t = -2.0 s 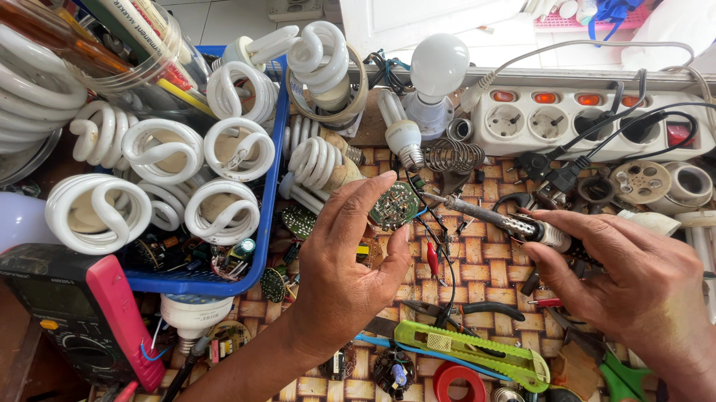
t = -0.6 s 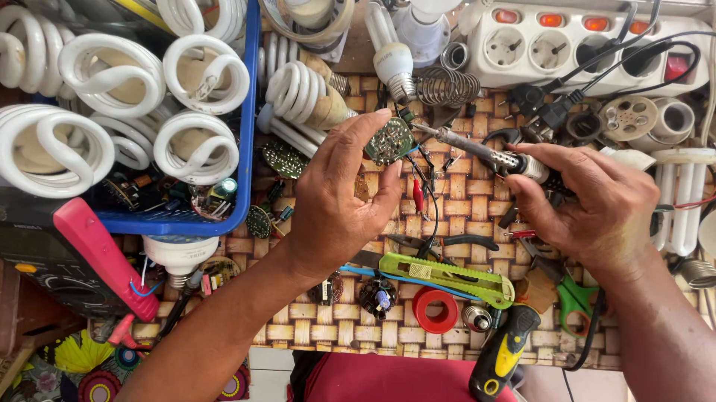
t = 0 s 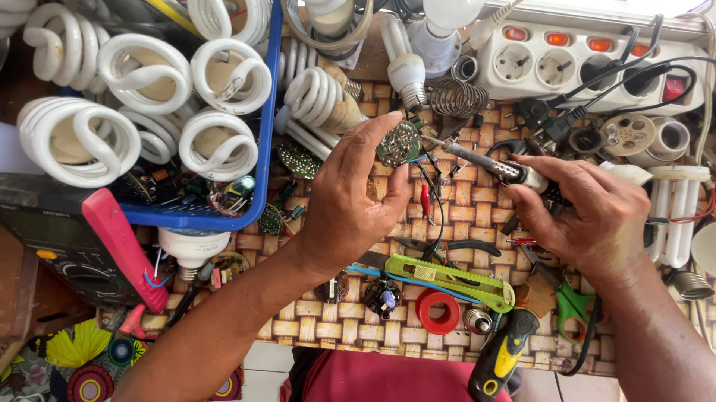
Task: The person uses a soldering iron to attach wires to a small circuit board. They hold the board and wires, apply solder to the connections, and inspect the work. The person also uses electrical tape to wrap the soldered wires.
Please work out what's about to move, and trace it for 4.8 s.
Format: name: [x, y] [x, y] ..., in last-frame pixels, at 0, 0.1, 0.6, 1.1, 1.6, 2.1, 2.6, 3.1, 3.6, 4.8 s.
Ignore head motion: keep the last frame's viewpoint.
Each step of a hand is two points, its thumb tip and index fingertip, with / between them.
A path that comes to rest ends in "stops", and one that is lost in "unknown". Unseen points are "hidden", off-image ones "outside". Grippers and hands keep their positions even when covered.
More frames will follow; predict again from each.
soldering iron: [512, 173] [511, 171] [528, 167] [540, 165] [532, 166] [531, 163] [529, 164] [528, 167] stops
left hand: [398, 165]/[395, 121] [396, 166]/[394, 119] [406, 172]/[404, 118] [386, 149]/[419, 125] [367, 135]/[411, 145] [369, 135]/[410, 145] [371, 136]/[381, 170] [372, 139]/[393, 159] [372, 139]/[378, 169] [365, 136]/[405, 152]
right hand: [512, 185]/[525, 162] [514, 184]/[527, 161] [530, 183]/[545, 157] [542, 177]/[557, 152] [536, 178]/[551, 155] [535, 178]/[548, 155] [532, 178]/[548, 155] stops

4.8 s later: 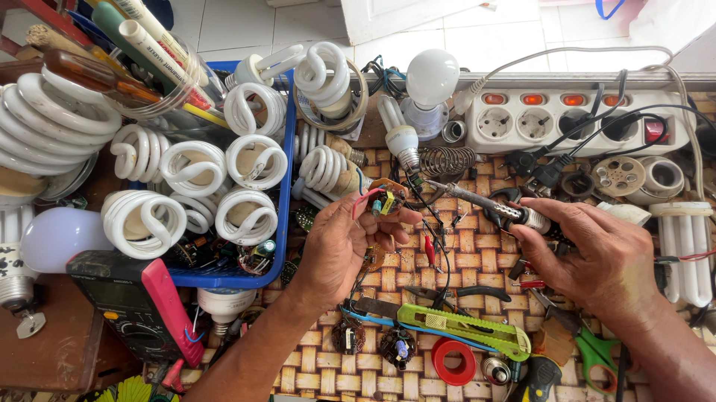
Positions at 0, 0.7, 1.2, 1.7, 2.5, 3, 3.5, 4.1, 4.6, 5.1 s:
soldering iron: [514, 213] [515, 214] [513, 212] [514, 213] [515, 214] [515, 215] [508, 214] [499, 217] stops
left hand: [359, 196]/[397, 205] [362, 198]/[404, 195] [360, 195]/[397, 201] [358, 194]/[401, 195] [364, 196]/[397, 205] [391, 218]/[402, 185] [394, 213]/[386, 174] [405, 215]/[391, 184] [408, 219]/[393, 187] [410, 221]/[389, 186]
right hand: [518, 225]/[527, 203] [520, 227]/[530, 204] [521, 226]/[530, 202] [521, 226]/[530, 203] [521, 228]/[530, 205] [519, 231]/[528, 208] [511, 228]/[519, 203] [504, 230]/[512, 206] stops

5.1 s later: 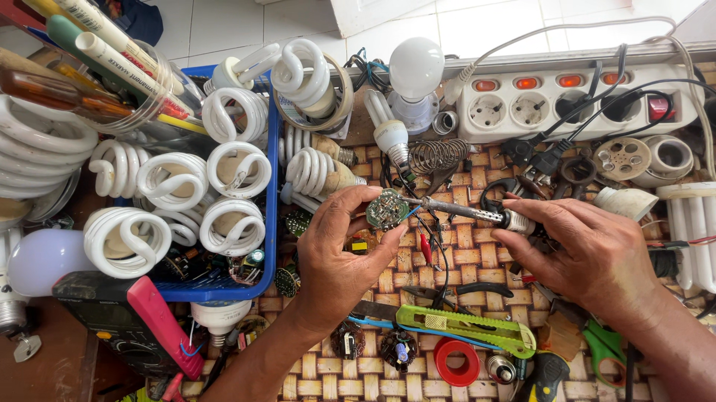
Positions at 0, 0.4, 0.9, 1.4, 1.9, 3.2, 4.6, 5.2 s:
left hand: [402, 228]/[377, 193] [400, 227]/[375, 193] [398, 227]/[376, 196] [398, 228]/[377, 197] [398, 225]/[378, 197] [387, 224]/[374, 188] [389, 224]/[375, 195] [394, 225]/[378, 196]

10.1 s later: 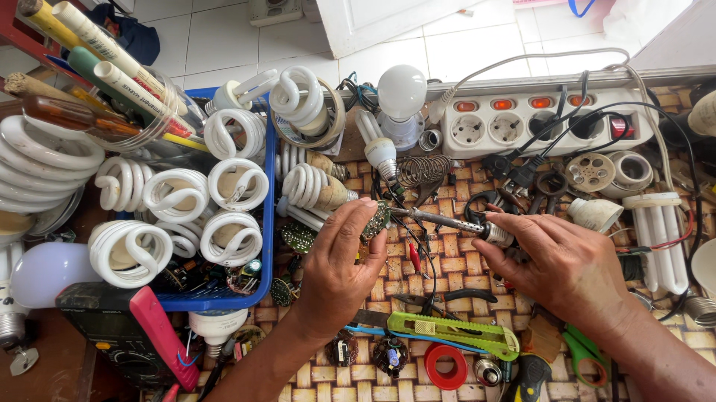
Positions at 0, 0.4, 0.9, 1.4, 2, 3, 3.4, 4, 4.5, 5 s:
left hand: [381, 228]/[373, 206] [380, 227]/[369, 206] [381, 231]/[360, 201] stops

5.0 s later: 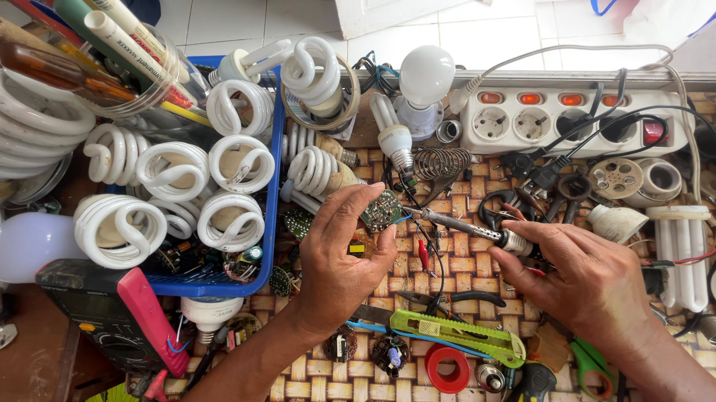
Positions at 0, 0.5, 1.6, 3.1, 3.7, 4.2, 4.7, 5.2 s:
small round green circuit board with wires: [380, 210] [356, 196] [330, 253] [310, 297] [417, 249] [422, 245] [417, 250] [414, 250]
soldering iron: [492, 236] [507, 219] [485, 255] stops
left hand: [385, 224]/[377, 188] [367, 211]/[351, 172] [345, 268]/[328, 237] [324, 310]/[298, 287] [395, 255]/[412, 239] [398, 247]/[414, 236] [392, 258]/[410, 243] [389, 254]/[408, 243]
right hand: [495, 250]/[512, 226] [511, 234]/[532, 210] [380, 290]/[381, 279] [376, 289]/[373, 285] [449, 249]/[447, 240] [454, 246]/[453, 232] [450, 248]/[449, 244] [449, 251]/[447, 250]

